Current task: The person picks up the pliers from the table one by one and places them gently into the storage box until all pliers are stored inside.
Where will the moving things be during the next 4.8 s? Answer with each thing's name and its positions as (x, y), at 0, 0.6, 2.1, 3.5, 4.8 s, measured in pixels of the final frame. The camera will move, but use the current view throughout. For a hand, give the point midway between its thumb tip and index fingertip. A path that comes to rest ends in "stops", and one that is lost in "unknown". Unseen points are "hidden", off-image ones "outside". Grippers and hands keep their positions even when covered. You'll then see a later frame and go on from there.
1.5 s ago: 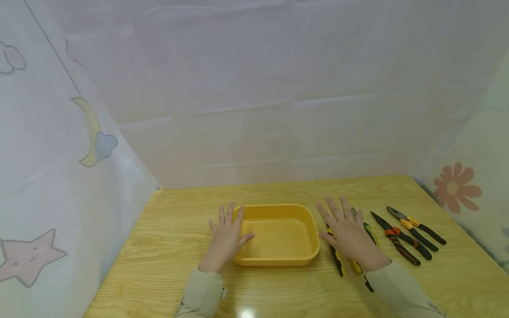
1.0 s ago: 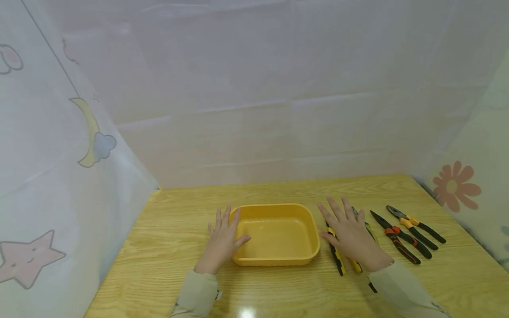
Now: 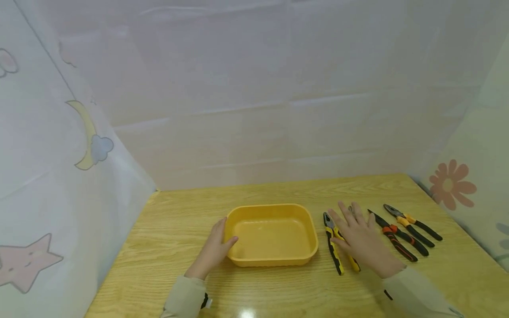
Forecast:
right hand: (336, 225) (345, 226) (373, 224) (405, 224) (415, 224)

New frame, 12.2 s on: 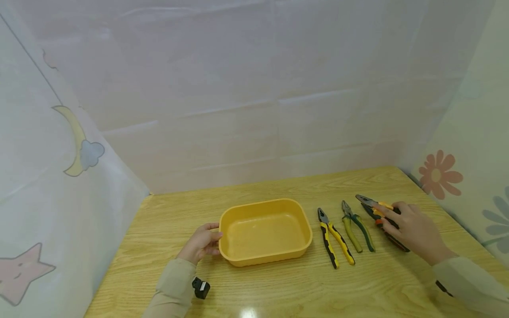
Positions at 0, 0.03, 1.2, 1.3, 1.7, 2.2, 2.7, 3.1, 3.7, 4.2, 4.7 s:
orange and black combination pliers: (383, 208) (382, 208) (368, 211) (367, 211) (362, 211) (353, 212) (344, 213) (335, 214) (325, 215) (317, 216) (308, 220)
right hand: (391, 220) (391, 219) (377, 223) (376, 224) (367, 220) (356, 219) (346, 220) (337, 220) (326, 220) (318, 222) (309, 225)

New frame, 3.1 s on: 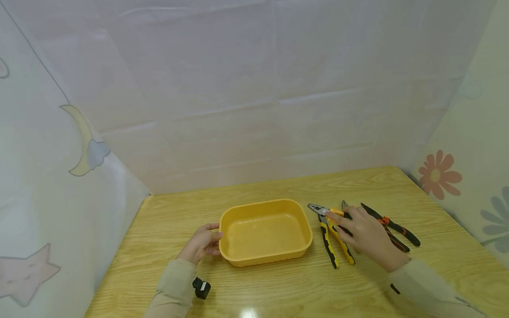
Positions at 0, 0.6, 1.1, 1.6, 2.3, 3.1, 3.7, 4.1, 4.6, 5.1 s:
orange and black combination pliers: (336, 215) (325, 215) (317, 216) (308, 220) (295, 225) (285, 229) (277, 232) (275, 235) stops
right hand: (337, 221) (327, 220) (319, 222) (309, 225) (296, 231) (285, 236) (277, 238) (274, 239) (276, 243) (279, 235)

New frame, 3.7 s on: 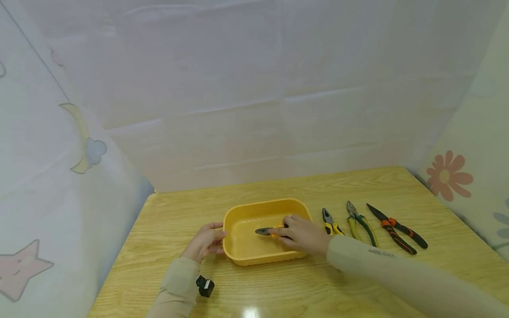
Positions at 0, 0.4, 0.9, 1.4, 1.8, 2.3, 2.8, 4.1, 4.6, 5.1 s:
right hand: (280, 238) (277, 239) (279, 243) (283, 235) (291, 233) (304, 233) (314, 233) (338, 230) (343, 231) (347, 231)

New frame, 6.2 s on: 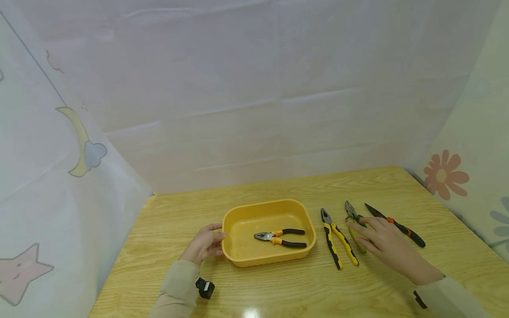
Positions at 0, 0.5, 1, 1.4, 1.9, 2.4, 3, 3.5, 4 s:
right hand: (355, 234) (360, 234) (365, 234) (370, 235) (372, 231) (378, 230) (385, 232) (389, 233) (389, 232)

